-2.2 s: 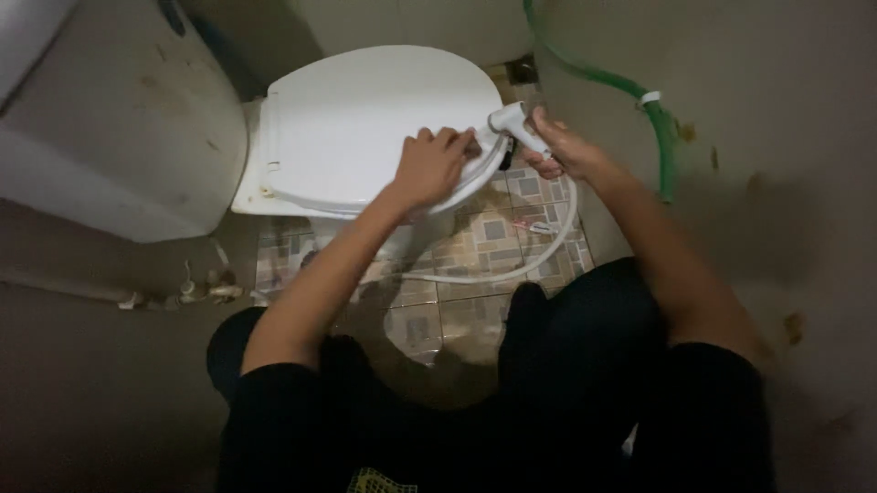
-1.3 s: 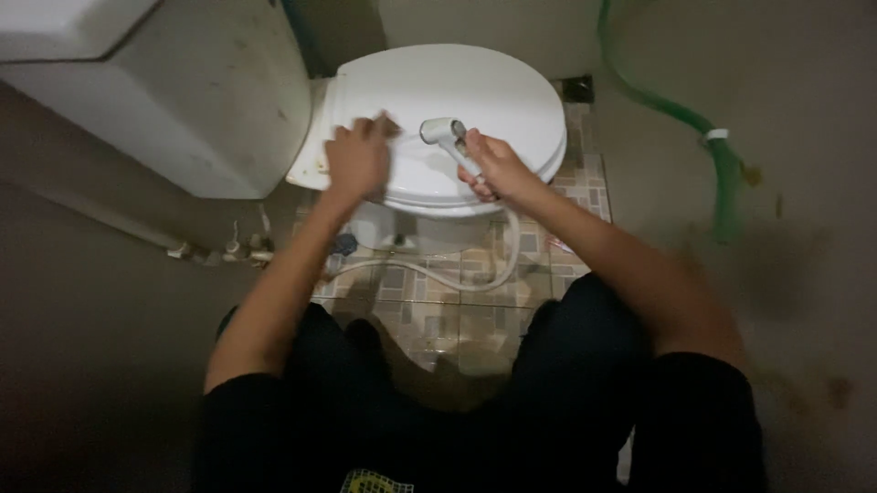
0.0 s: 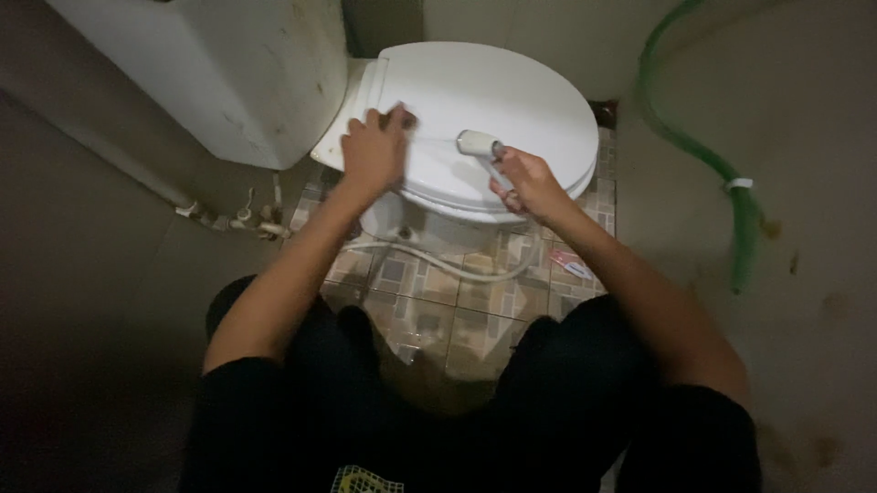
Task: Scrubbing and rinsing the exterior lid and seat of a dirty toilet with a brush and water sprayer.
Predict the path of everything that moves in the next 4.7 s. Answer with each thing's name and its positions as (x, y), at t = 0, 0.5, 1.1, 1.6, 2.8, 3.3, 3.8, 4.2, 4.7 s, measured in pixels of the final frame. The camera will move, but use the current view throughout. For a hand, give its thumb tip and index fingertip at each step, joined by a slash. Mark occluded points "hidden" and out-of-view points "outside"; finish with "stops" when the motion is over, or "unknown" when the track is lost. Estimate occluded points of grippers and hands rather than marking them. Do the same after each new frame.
white bidet sprayer with hose: (486, 151) (557, 181) (562, 176) (512, 158) (592, 145) (617, 148) (539, 162) (443, 174) (456, 151)
small wooden scrub brush: (395, 123) (502, 154) (463, 123) (445, 104) (531, 67) (573, 145) (449, 116) (433, 127) (426, 132)
left hand: (405, 143)/(406, 118) (504, 168)/(512, 151) (469, 141)/(477, 113) (452, 121)/(463, 103) (545, 76)/(548, 66) (571, 162)/(586, 147) (455, 135)/(466, 124) (428, 149)/(442, 119) (430, 153)/(442, 126)
right hand: (506, 150)/(487, 164) (576, 183)/(555, 201) (584, 185)/(561, 198) (540, 163)/(514, 171) (616, 151)/(588, 174) (643, 151)/(614, 167) (562, 164)/(544, 183) (465, 178)/(449, 187) (474, 156)/(458, 169)

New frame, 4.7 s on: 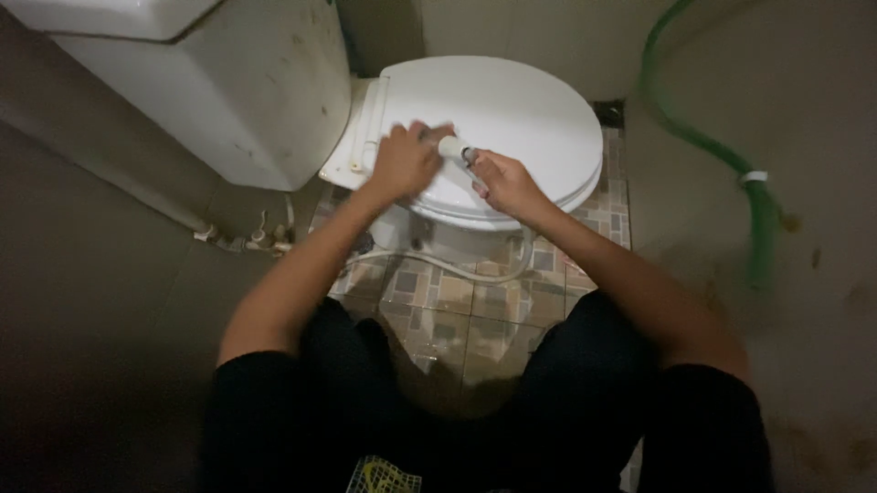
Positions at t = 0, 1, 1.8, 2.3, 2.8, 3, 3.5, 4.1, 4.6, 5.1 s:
white bidet sprayer with hose: (459, 153) (573, 195) (612, 196) (626, 189) (629, 162) (612, 160) (558, 133) (544, 136) (552, 160) (560, 166)
small wooden scrub brush: (430, 137) (521, 189) (579, 188) (591, 148) (552, 95) (460, 50) (440, 53) (404, 83) (389, 107) (487, 150)
left hand: (435, 157)/(445, 130) (504, 203)/(540, 179) (572, 208)/(588, 199) (579, 160)/(608, 138) (563, 104)/(565, 93) (475, 59)/(480, 53) (449, 57)/(452, 50) (411, 95)/(410, 66) (396, 119)/(401, 101) (498, 159)/(503, 152)
right hand: (477, 157)/(463, 171) (600, 199)/(580, 225) (632, 205)/(608, 222) (651, 198)/(621, 219) (655, 174)/(620, 188) (642, 169)/(609, 193) (588, 140)/(557, 156) (573, 136)/(543, 159) (581, 153)/(554, 187) (586, 163)/(563, 187)

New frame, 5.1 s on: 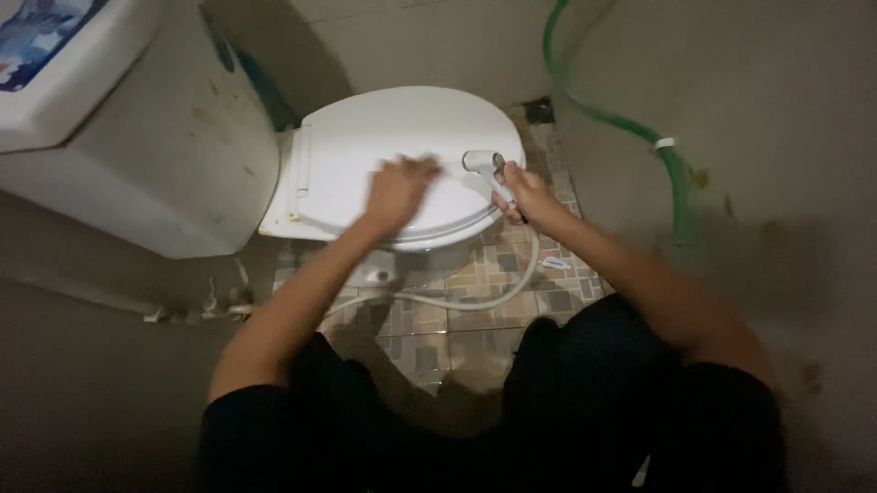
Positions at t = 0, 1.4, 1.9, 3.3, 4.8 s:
white bidet sprayer with hose: (486, 168) (541, 145) (519, 142) (408, 186) (512, 173)
small wooden scrub brush: (419, 170) (492, 114) (367, 94) (364, 203) (467, 165)
left hand: (431, 175)/(435, 168) (496, 132)/(501, 114) (379, 99)/(376, 87) (372, 218)/(375, 186) (473, 176)/(480, 162)
right hand: (508, 161)/(496, 187) (565, 146)/(548, 168) (546, 142)/(531, 179) (429, 179)/(422, 202) (534, 175)/(516, 193)

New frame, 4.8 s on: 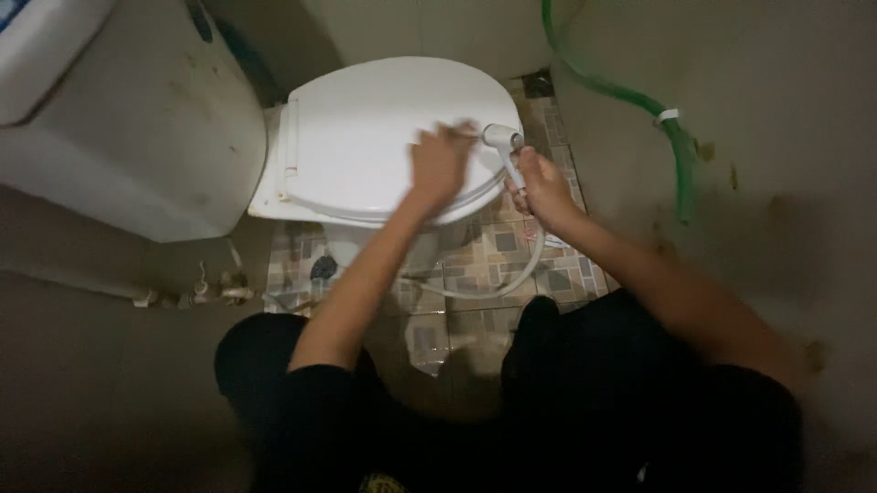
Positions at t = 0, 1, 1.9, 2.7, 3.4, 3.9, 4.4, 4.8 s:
white bidet sprayer with hose: (504, 145) (413, 169) (541, 148) (436, 188) (316, 195) (320, 157) (394, 132) (464, 135)
small wooden scrub brush: (458, 137) (282, 155) (461, 134) (283, 138) (258, 159) (273, 150) (301, 137) (329, 136)
left hand: (464, 149)/(471, 134) (293, 169)/(282, 137) (463, 153)/(475, 123) (289, 145)/(282, 118) (260, 158)/(258, 137) (279, 152)/(283, 131) (304, 146)/(297, 122) (331, 145)/(326, 119)
right hand: (527, 147)/(508, 166) (437, 167)/(428, 188) (568, 144)/(550, 171) (451, 186)/(446, 211) (323, 205)/(321, 189) (318, 169)/(327, 148) (389, 144)/(400, 127) (460, 144)/(468, 131)

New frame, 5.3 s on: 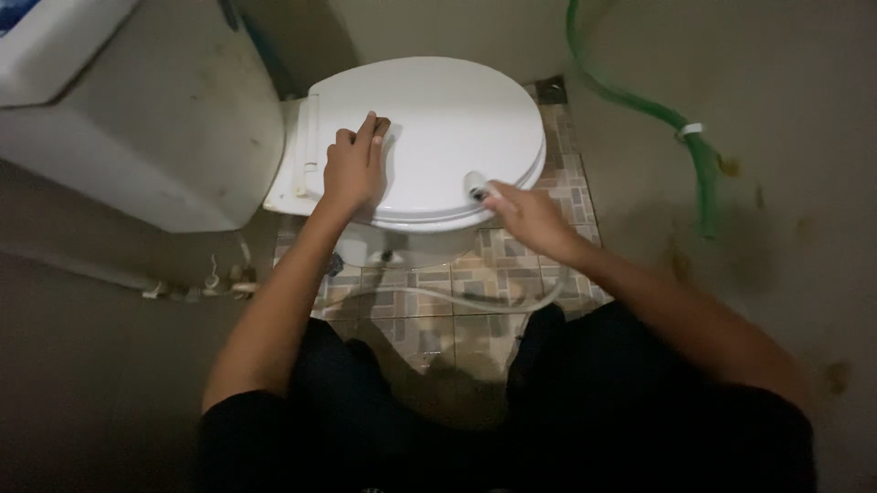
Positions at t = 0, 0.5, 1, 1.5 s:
white bidet sprayer with hose: (481, 189) (361, 200) (407, 119) (403, 146)
small wooden scrub brush: (375, 131) (302, 156) (325, 135) (338, 149)
left hand: (377, 140)/(372, 114) (306, 160)/(306, 140) (297, 123)/(330, 125) (313, 133)/(349, 137)
right hand: (488, 201)/(488, 185) (370, 210)/(365, 192) (414, 128)/(404, 127) (410, 169)/(395, 157)

